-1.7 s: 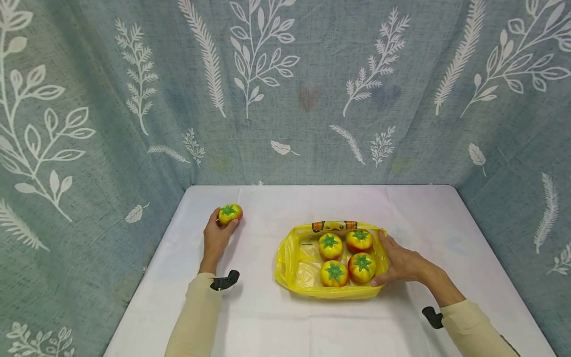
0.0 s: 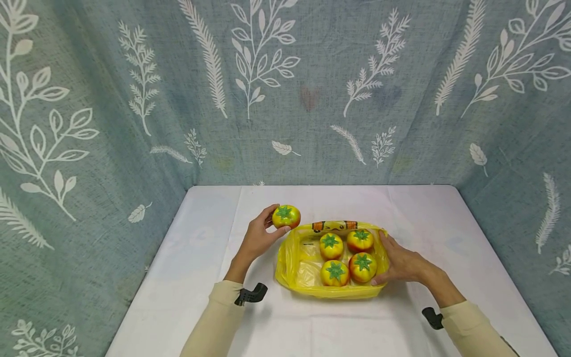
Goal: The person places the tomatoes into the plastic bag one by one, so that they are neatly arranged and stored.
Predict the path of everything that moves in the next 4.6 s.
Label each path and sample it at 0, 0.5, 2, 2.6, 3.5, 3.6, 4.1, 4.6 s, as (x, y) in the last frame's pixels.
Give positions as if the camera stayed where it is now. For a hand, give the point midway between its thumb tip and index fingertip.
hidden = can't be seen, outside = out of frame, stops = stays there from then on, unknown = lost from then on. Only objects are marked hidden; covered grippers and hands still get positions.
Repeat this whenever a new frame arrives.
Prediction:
yellow-red tomato with green top: (286, 217) (299, 227) (307, 243) (306, 244) (310, 249) stops
left hand: (273, 216) (288, 225) (296, 241) (294, 243) (297, 247) (297, 247) (297, 247) (298, 237)

